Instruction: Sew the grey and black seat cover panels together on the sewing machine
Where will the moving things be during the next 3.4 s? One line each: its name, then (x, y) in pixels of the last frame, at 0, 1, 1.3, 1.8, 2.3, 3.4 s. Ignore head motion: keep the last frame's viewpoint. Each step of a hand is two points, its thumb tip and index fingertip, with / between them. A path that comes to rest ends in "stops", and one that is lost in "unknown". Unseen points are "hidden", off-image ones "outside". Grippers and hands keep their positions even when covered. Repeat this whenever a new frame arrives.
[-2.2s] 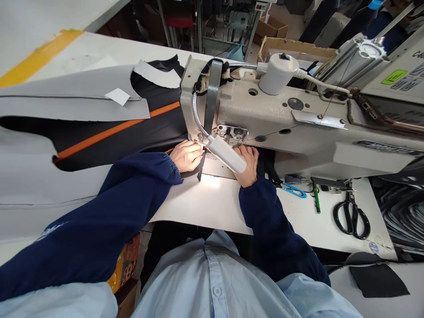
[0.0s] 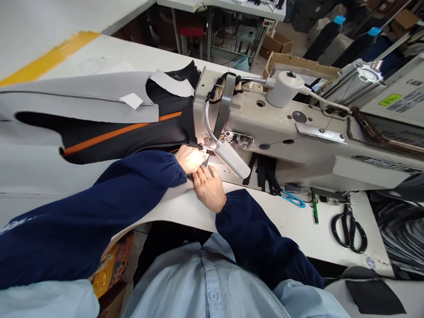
grey and black seat cover with orange trim: (86, 141) (86, 142) (93, 140) (82, 144) (81, 149) (92, 145)
right hand: (195, 180)/(191, 172) (201, 175)/(199, 168) (189, 185)/(193, 168) (162, 225)/(160, 209) (126, 275)/(122, 264) (183, 208)/(189, 208)

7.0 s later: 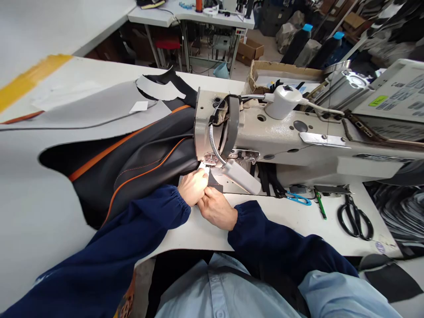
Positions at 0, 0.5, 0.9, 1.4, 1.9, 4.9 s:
left hand: (202, 181)/(203, 183) (206, 177)/(205, 181) (205, 179)/(205, 180) (204, 180)/(203, 182) (203, 176)/(206, 175) unknown
right hand: (199, 199)/(199, 201) (186, 209)/(185, 205) (202, 207)/(199, 193) (191, 220)/(191, 196) (185, 214)/(189, 195) (351, 247)/(331, 225)

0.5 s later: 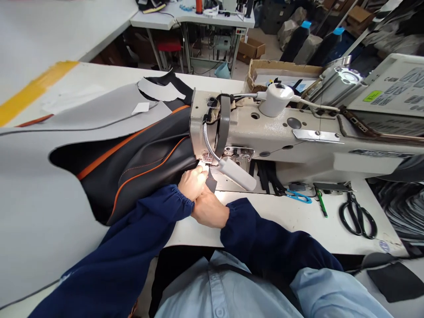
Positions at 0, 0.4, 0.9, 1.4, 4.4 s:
right hand: (186, 207)/(185, 203) (202, 205)/(198, 192) (191, 217)/(191, 195) (184, 212)/(188, 194) (349, 243)/(330, 222)

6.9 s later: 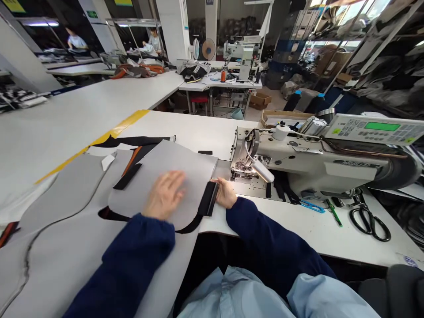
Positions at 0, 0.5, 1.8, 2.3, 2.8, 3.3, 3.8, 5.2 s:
grey and black seat cover with orange trim: (83, 225) (83, 225) (131, 196) (124, 201) stops
grey panel with two black tabs: (166, 184) (171, 179) (179, 199) (180, 200) (178, 202) (176, 204) stops
black scissors: (366, 216) (366, 216) (366, 216) (365, 214) (357, 258) (244, 237) (242, 237) (267, 221)
left hand: (184, 194)/(189, 181) (182, 187)/(177, 175) (213, 203)/(206, 199) (211, 192)/(205, 201) (208, 187)/(205, 195) (214, 188)/(209, 197) (214, 188)/(208, 196) (212, 186)/(207, 193)
right hand: (213, 177)/(210, 183) (210, 204)/(206, 188) (300, 215)/(291, 213) (361, 215)/(365, 222) (346, 249)/(343, 239) (235, 236)/(233, 224) (236, 238)/(231, 223) (261, 225)/(262, 218)

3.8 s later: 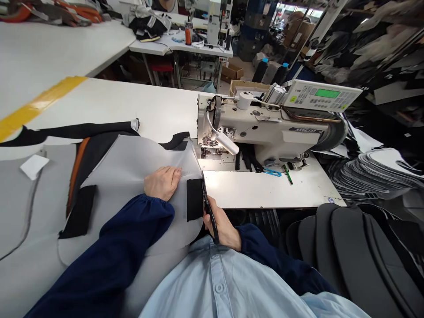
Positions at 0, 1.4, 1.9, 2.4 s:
grey panel with two black tabs: (132, 190) (129, 189) (141, 196) (141, 196)
black scissors: (209, 210) (233, 191) (265, 177) (265, 177)
right hand: (202, 212)/(199, 200) (228, 196)/(229, 189) (201, 189)/(197, 181) (246, 216)/(247, 217)

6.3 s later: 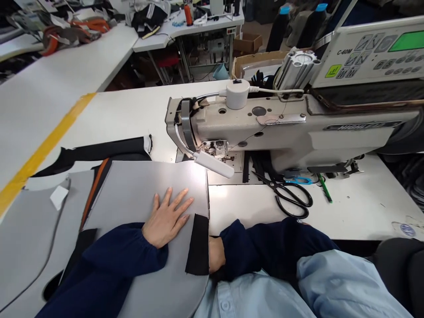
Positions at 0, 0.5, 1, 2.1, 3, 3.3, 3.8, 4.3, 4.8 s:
grey and black seat cover with orange trim: (66, 231) (63, 234) (64, 221) (89, 158) (90, 182) (86, 189) (83, 190) (83, 184) (86, 187)
grey panel with two black tabs: (142, 225) (147, 222) (147, 189) (148, 149) (145, 173) (145, 174) (145, 169) (146, 162) (145, 169)
left hand: (187, 214)/(193, 198) (187, 204)/(196, 191) (186, 184)/(195, 174) (184, 157)/(186, 152) (188, 179)/(197, 180) (191, 180)/(201, 178) (196, 172)/(203, 172) (191, 163)/(198, 166) (187, 188)/(201, 183)

